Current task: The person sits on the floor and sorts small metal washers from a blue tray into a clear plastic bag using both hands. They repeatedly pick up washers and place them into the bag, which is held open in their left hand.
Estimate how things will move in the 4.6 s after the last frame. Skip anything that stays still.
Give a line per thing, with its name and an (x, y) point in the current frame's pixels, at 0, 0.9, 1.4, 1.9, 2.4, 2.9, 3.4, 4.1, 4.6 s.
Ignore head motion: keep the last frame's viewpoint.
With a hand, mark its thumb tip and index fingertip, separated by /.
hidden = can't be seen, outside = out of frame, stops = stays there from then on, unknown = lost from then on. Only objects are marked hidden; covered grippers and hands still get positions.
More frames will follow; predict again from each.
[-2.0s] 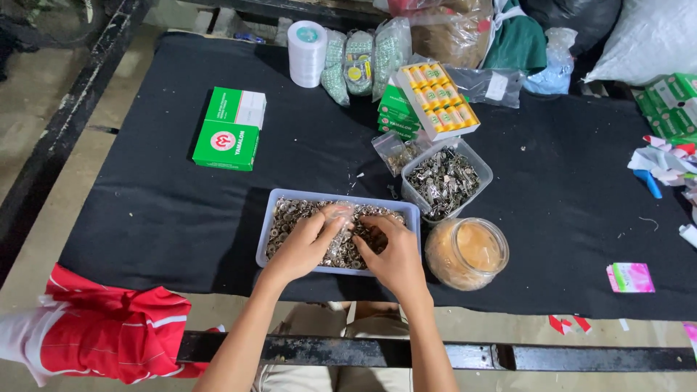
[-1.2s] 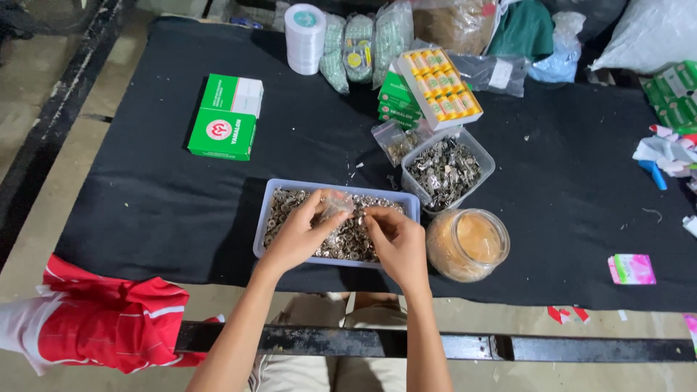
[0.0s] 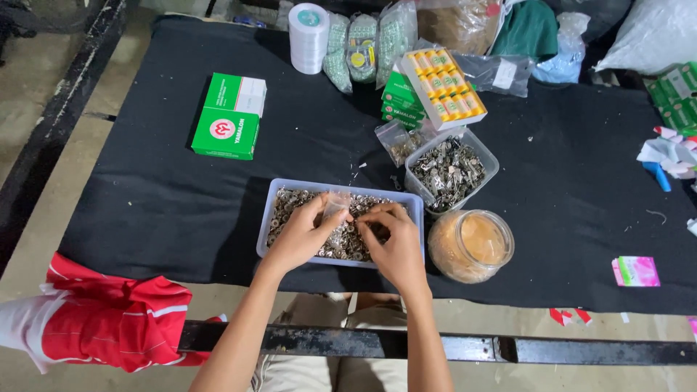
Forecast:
left hand: (354, 209)/(338, 196) (350, 218)/(354, 202) (345, 217)/(348, 206) (346, 207)/(348, 199) (346, 211)/(348, 195) (339, 210)/(342, 201) (342, 202)/(335, 193) (346, 215)/(343, 201) (359, 230)/(358, 208)
right hand: (364, 222)/(360, 218) (378, 211)/(371, 199) (356, 227)/(359, 212) (368, 221)/(361, 212) (365, 223)/(362, 214) (371, 219)/(364, 208) (362, 228)/(355, 212) (358, 219)/(356, 214) (366, 215)/(359, 222)

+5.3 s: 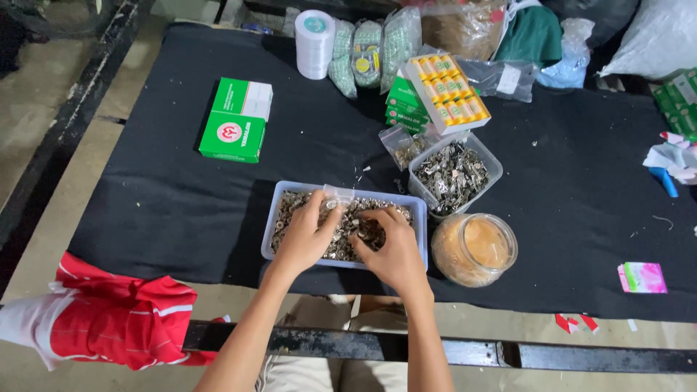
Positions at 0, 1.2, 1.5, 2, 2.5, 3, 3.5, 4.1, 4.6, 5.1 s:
small clear plastic bag of washers: (332, 206) (342, 217) (343, 214) (343, 216) (353, 227) (333, 211) (342, 217) (341, 212) (341, 214) (351, 226)
left hand: (340, 207)/(333, 198) (351, 235)/(347, 208) (350, 231)/(346, 205) (356, 227)/(348, 200) (368, 235)/(366, 212) (341, 207)/(342, 204) (349, 213)/(353, 210) (347, 210)/(350, 205) (348, 215)/(351, 210) (362, 234)/(363, 216)
right hand: (354, 236)/(360, 215) (365, 233)/(362, 223) (368, 228)/(360, 222) (356, 233)/(354, 230) (379, 221)/(375, 222) (389, 234)/(375, 222) (376, 228)/(369, 218) (391, 223)/(383, 211) (377, 228)/(374, 214) (375, 222)/(372, 216)

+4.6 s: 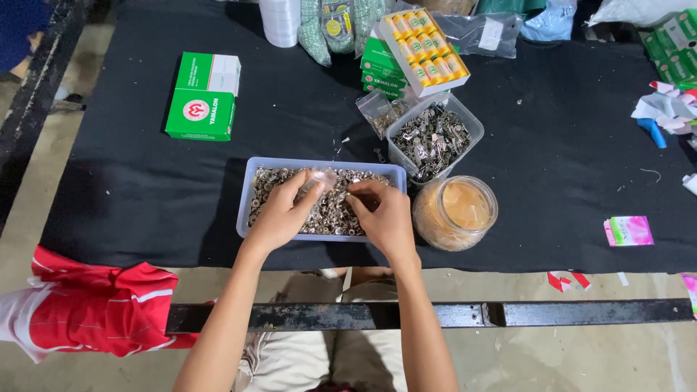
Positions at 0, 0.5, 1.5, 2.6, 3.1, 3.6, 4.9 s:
small clear plastic bag of washers: (314, 185) (325, 197) (313, 187) (316, 193) (327, 197) (310, 186) (334, 170)
left hand: (320, 185)/(325, 181) (336, 204)/(337, 186) (322, 183)/(331, 183) (326, 184)/(337, 178) (338, 203)/(336, 186) (320, 179)/(325, 173) (344, 162)/(350, 165)
right hand: (353, 198)/(349, 184) (349, 191)/(346, 185) (345, 197)/(342, 182) (349, 194)/(346, 187) (349, 191)/(350, 186) (352, 190)/(351, 178) (377, 196)/(362, 183)

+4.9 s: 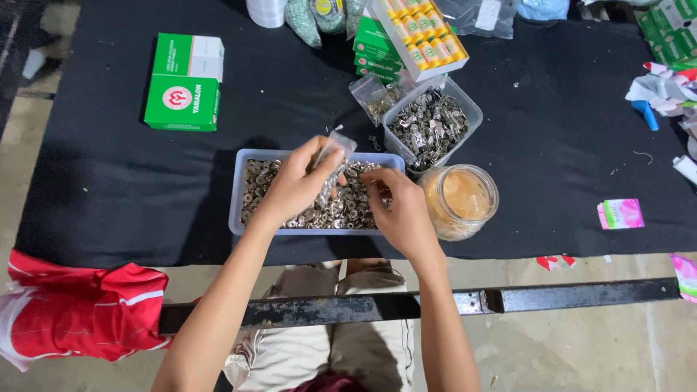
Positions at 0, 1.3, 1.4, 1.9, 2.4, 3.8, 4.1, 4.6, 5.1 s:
small clear plastic bag of washers: (331, 161) (351, 184) (343, 176) (348, 179) (347, 176) (354, 181) (345, 171) (354, 178) (347, 181)
left hand: (342, 153)/(347, 155) (366, 189)/(374, 173) (356, 183)/(363, 172) (355, 172)/(363, 168) (355, 172)/(362, 160) (352, 175)/(368, 169) (336, 157)/(358, 154) (349, 170)/(368, 168) (365, 195)/(369, 160)
right hand: (376, 187)/(360, 174) (389, 186)/(382, 176) (375, 196)/(371, 190) (363, 206)/(358, 202) (355, 216)/(352, 202) (382, 181)/(371, 170) (359, 217)/(355, 206) (387, 186)/(383, 184) (382, 198)/(377, 180)

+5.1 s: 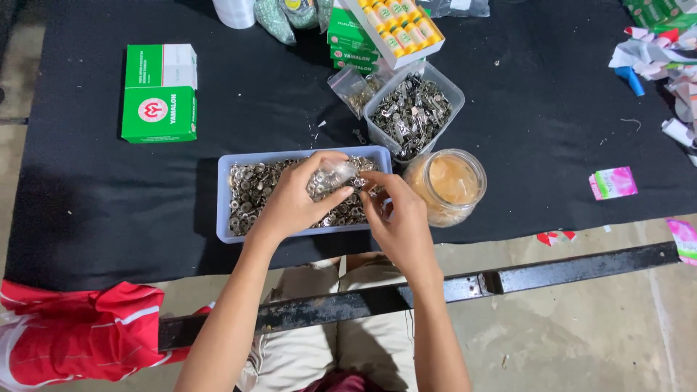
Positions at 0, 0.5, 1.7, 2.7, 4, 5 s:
small clear plastic bag of washers: (330, 179) (321, 172) (316, 166) (318, 168) (279, 153) (275, 145)
left hand: (349, 190)/(350, 155) (340, 179)/(334, 161) (330, 165)/(330, 167) (334, 173)/(334, 166) (275, 143)/(277, 133) (285, 142)/(284, 139)
right hand: (366, 192)/(360, 174) (362, 199)/(359, 197) (341, 204)/(342, 185) (352, 195)/(343, 180) (317, 208)/(331, 172) (286, 221)/(293, 176)

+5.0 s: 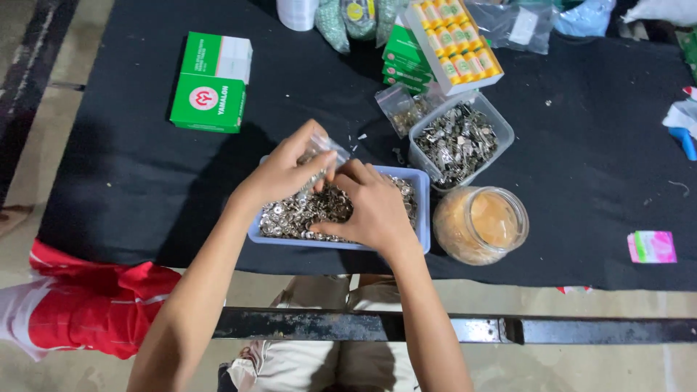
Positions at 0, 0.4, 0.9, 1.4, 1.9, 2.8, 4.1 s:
small clear plastic bag of washers: (321, 156) (322, 168) (324, 171) (322, 169) (322, 167) (323, 176) (323, 175)
left hand: (331, 154)/(330, 151) (333, 168)/(328, 161) (327, 165)/(338, 160) (331, 165)/(343, 161) (329, 162)/(341, 159) (329, 162)/(340, 162) (336, 170)/(340, 171)
right hand: (318, 232)/(332, 188) (335, 202)/(329, 191) (350, 186)/(344, 176) (354, 187)/(344, 178) (355, 192)/(343, 179) (331, 217)/(328, 195) (345, 191)/(340, 178)

